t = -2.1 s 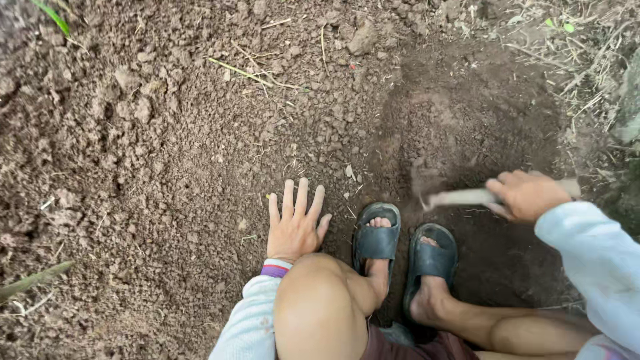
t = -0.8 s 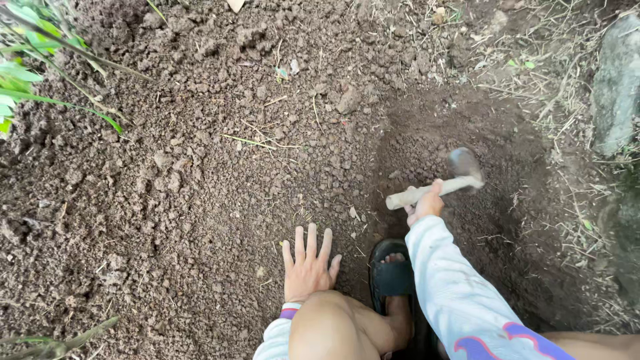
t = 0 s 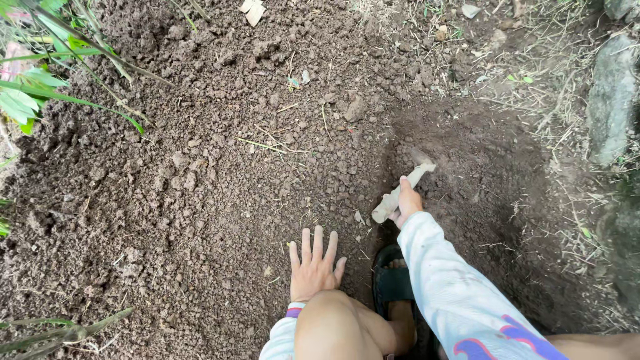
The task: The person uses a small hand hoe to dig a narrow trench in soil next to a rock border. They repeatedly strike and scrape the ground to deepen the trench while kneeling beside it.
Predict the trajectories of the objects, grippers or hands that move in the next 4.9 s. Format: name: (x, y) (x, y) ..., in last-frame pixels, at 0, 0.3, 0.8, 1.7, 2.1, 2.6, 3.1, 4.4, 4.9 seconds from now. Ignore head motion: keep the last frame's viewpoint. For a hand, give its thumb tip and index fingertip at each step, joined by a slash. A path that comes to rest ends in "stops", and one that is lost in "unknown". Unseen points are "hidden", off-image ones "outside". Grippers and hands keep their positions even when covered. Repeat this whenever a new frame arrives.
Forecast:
small hand hoe with wooden handle: (408, 184) (398, 201) (390, 233) (332, 183) (401, 188) (229, 169) (90, 193) (93, 211) (10, 257)
left hand: (346, 255)/(335, 225) (346, 254)/(335, 225) (348, 256)/(336, 225) (339, 246)/(329, 226) (316, 263)/(309, 251) (205, 326)/(155, 324) (216, 320)/(174, 311) (213, 315)/(185, 303) (201, 314)/(184, 297)
right hand: (404, 170)/(392, 180) (400, 180)/(387, 189) (402, 199)/(393, 220) (322, 207)/(323, 212) (394, 222)/(396, 209) (257, 185)/(260, 173) (110, 199)/(133, 186) (104, 206)/(127, 199) outside/(8, 264)

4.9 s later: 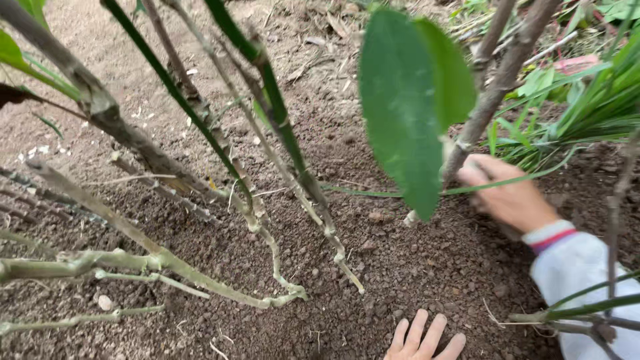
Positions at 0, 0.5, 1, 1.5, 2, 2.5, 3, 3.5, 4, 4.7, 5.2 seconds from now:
small hand hoe with wooden handle: (468, 174) (512, 169) outside outside outside outside outside outside outside outside outside
left hand: (469, 358)/(472, 327) outside/(460, 325) (445, 352)/(436, 308) outside outside outside outside outside outside outside outside
right hand: (455, 173)/(453, 170) (524, 208)/(528, 188) outside outside outside outside outside outside outside outside outside

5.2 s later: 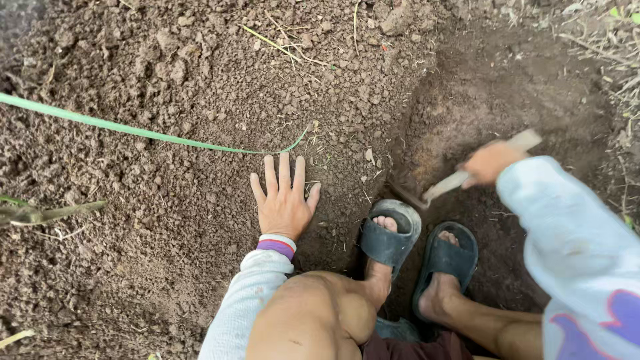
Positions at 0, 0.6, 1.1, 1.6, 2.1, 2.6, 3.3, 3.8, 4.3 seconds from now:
small hand hoe with wooden handle: (458, 179) (473, 144) (514, 174) (504, 174) (500, 174) (515, 183) (505, 173) (484, 155) (494, 166)
left hand: (321, 179)/(301, 149) (320, 184)/(300, 155) (321, 184)/(301, 153) (320, 181)/(300, 152) (316, 179)/(297, 149) (322, 176)/(301, 144) (313, 180)/(315, 182) (316, 172)/(319, 190) unknown
right hand: (460, 197)/(459, 176) (472, 150)/(480, 143) (513, 167)/(496, 169) (506, 160)/(492, 174) (496, 167)/(486, 181) (506, 173)/(483, 188) (483, 178)/(500, 161) (459, 157)/(456, 146) (474, 201)/(486, 188)

